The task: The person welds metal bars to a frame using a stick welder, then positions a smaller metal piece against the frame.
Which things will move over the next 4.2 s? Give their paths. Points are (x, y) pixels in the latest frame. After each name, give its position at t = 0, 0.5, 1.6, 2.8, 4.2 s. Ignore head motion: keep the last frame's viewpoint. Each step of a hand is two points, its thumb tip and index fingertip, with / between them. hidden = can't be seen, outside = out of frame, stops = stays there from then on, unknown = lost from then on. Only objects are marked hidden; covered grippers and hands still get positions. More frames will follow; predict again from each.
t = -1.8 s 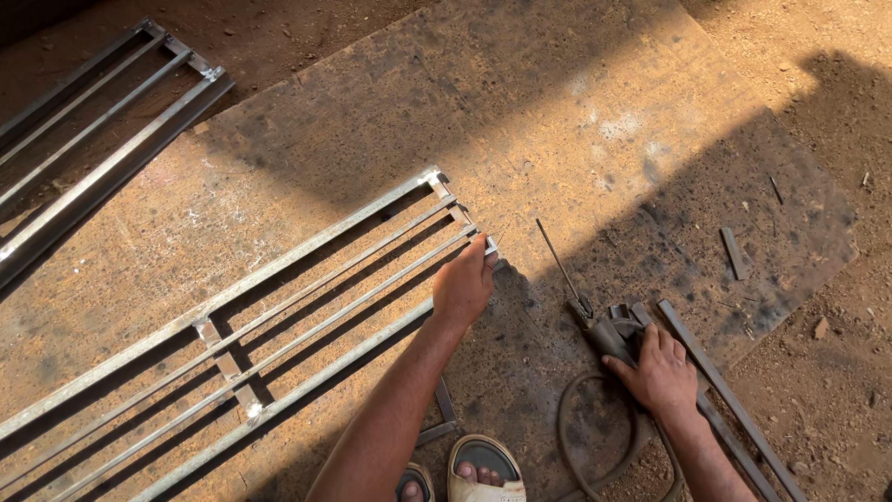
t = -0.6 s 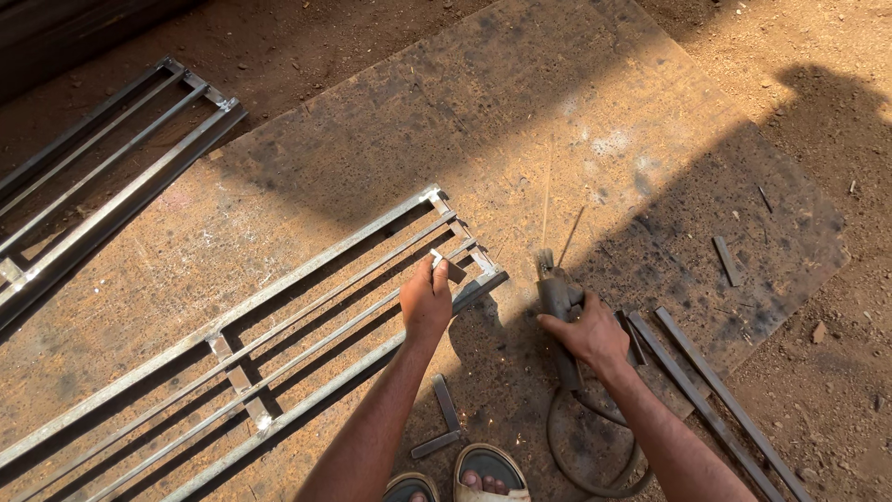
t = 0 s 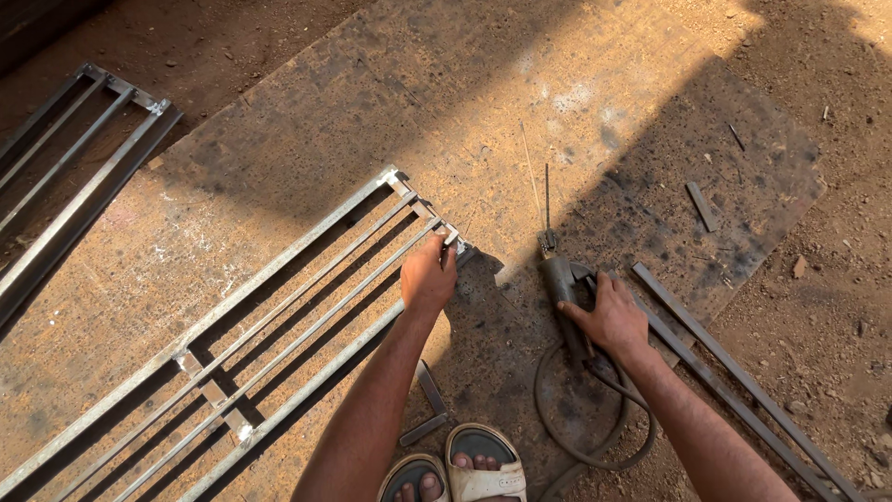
welding electrode holder with rod: (562, 286) (561, 314) (567, 279) (550, 226) (579, 279)
left hand: (452, 246)/(445, 242) (454, 248)/(447, 248) (454, 254)/(440, 260) (457, 248)/(441, 253) (453, 245)/(440, 251)
right hand: (558, 309)/(603, 274) (578, 299)/(572, 304) (637, 256)/(579, 266) (566, 306)/(548, 249) (579, 309)/(565, 266)

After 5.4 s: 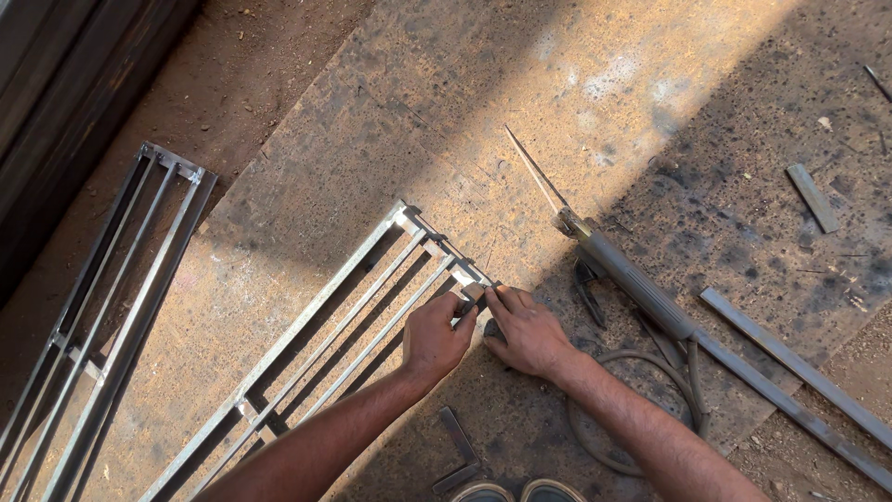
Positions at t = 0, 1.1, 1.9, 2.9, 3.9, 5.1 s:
welding electrode holder with rod: (620, 269) (620, 269) (620, 269) (618, 271) (706, 387) (689, 402)
right hand: (491, 344)/(493, 288) (493, 351)/(493, 293) (492, 353)/(492, 296) (573, 303)/(609, 244) (684, 459)/(708, 370) (689, 485)/(697, 389)

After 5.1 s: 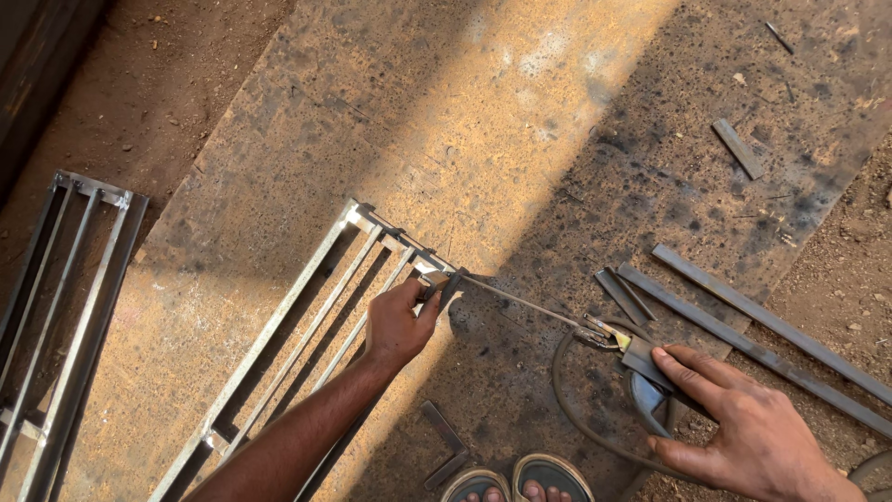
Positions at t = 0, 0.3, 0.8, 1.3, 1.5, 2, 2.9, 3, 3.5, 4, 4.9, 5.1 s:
welding electrode holder with rod: (655, 365) (655, 367) (655, 369) (654, 371) (654, 370) (652, 372) (641, 367) (640, 367) (632, 366) stops
right hand: (662, 446)/(662, 351) (663, 447)/(662, 355) (664, 451)/(662, 357) (664, 451)/(661, 358) (666, 452)/(658, 356) (663, 452)/(660, 358) (648, 449)/(650, 358) (647, 447)/(648, 358) (636, 440)/(636, 347) (636, 441)/(636, 349) (633, 447)/(636, 354) (634, 448)/(637, 356)

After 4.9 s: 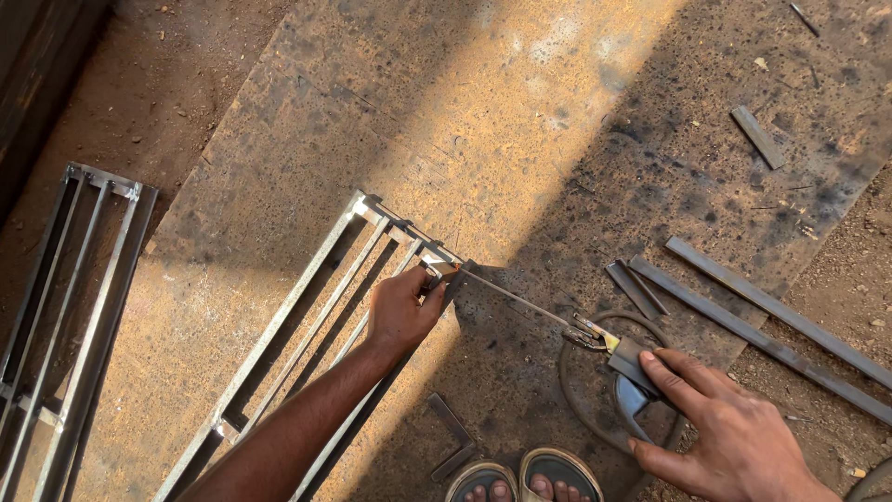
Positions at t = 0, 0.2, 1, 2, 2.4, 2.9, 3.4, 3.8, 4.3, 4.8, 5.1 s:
welding electrode holder with rod: (641, 368) (641, 368) (637, 366) (639, 365) (634, 364) (633, 365) (653, 302) (607, 287) (617, 325) stops
short flat metal piece: (443, 271) (444, 270) (441, 268) (439, 269) (434, 268) (440, 269) (439, 273) (431, 280) (435, 309) stops
left hand: (441, 288)/(430, 293) (443, 287)/(431, 290) (444, 283)/(433, 288) (441, 284)/(430, 290) (442, 281)/(432, 287) (446, 283)/(433, 290) (442, 288)/(430, 293) (440, 288)/(428, 296) (375, 322)/(354, 301) (386, 419)/(372, 387) (373, 410)/(359, 378)
right hand: (644, 448)/(647, 353) (644, 449)/(649, 355) (639, 446)/(647, 353) (647, 447)/(650, 351) (637, 442)/(646, 348) (633, 444)/(645, 351) (625, 354)/(668, 285) (570, 320)/(606, 262) (452, 404)/(475, 395) (466, 418)/(470, 400) (491, 426)/(501, 418)

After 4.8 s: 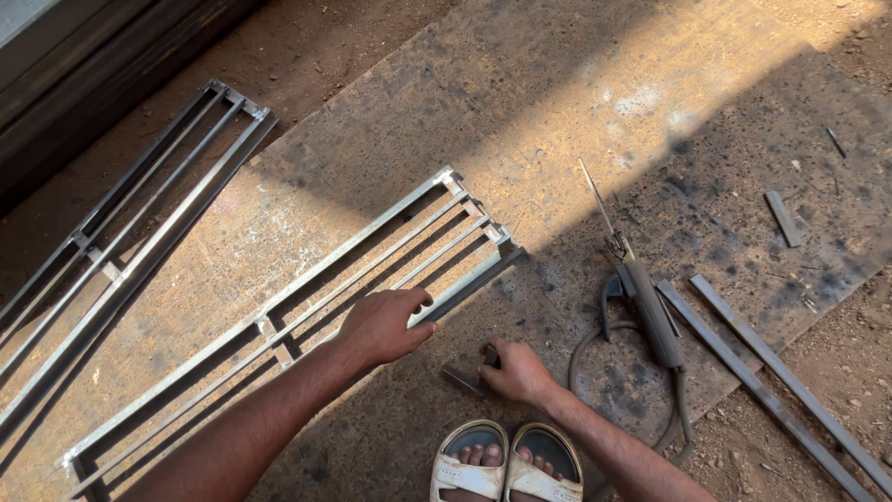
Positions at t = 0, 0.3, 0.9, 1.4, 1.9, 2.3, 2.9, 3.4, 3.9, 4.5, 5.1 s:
L-shaped metal piece: (477, 385) (470, 388) (449, 290) (434, 297) (436, 288) (441, 300) (473, 283) (529, 228) (524, 226) (508, 302) (485, 272)
left hand: (431, 330)/(422, 306) (422, 319)/(414, 296) (397, 320)/(386, 308) (390, 316)/(382, 303) (388, 316)/(380, 307) (386, 312)/(381, 302) (463, 334)/(444, 293) (468, 310)/(461, 303) (466, 309)/(458, 301) (498, 290)/(506, 317) (485, 283)/(475, 267)
right hand: (483, 371)/(488, 361) (498, 391)/(507, 390) (464, 320)/(467, 327) (459, 319)/(455, 324) (452, 316)/(448, 323) (456, 322)/(455, 330) (495, 316)/(487, 334) (536, 257)/(533, 267) (529, 252)/(527, 267) (521, 305)/(503, 324) (548, 323)/(527, 339)

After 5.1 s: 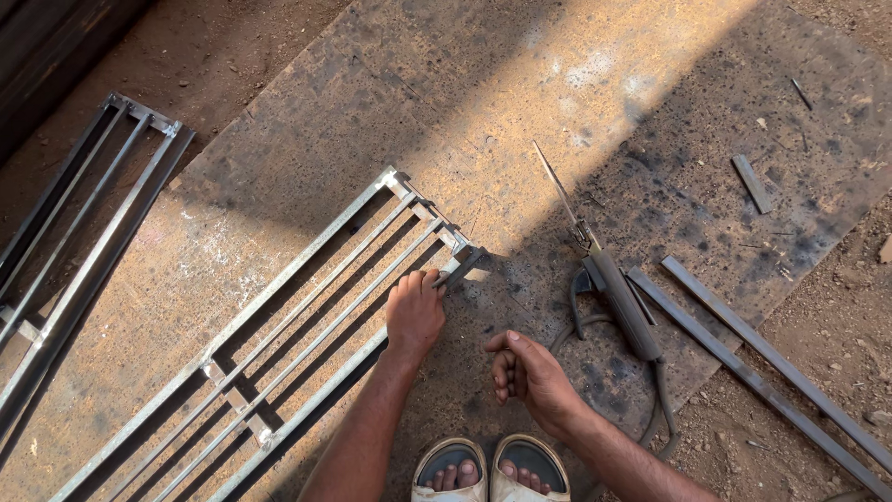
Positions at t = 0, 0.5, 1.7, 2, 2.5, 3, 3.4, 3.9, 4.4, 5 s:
L-shaped metal piece: (442, 278) (447, 266) (421, 321) (411, 318) (437, 304) (477, 320) (435, 268) (450, 280) (463, 265) (454, 268)
left hand: (443, 289)/(430, 271) (446, 280)/(438, 260) (447, 243)/(452, 217) (461, 236)/(467, 230) (417, 229)/(423, 220) (468, 316)/(465, 307) (439, 290)/(428, 279) (443, 286)/(433, 273) (440, 285)/(430, 270) (436, 284)/(426, 270)
right hand: (513, 335)/(492, 353) (520, 335)/(502, 346) (432, 342)/(441, 345) (418, 328)/(426, 342) (443, 315)/(441, 338) (489, 304)/(465, 326) (492, 311)/(458, 340) (513, 312)/(483, 333) (510, 266)/(495, 251) (503, 259)/(490, 238)

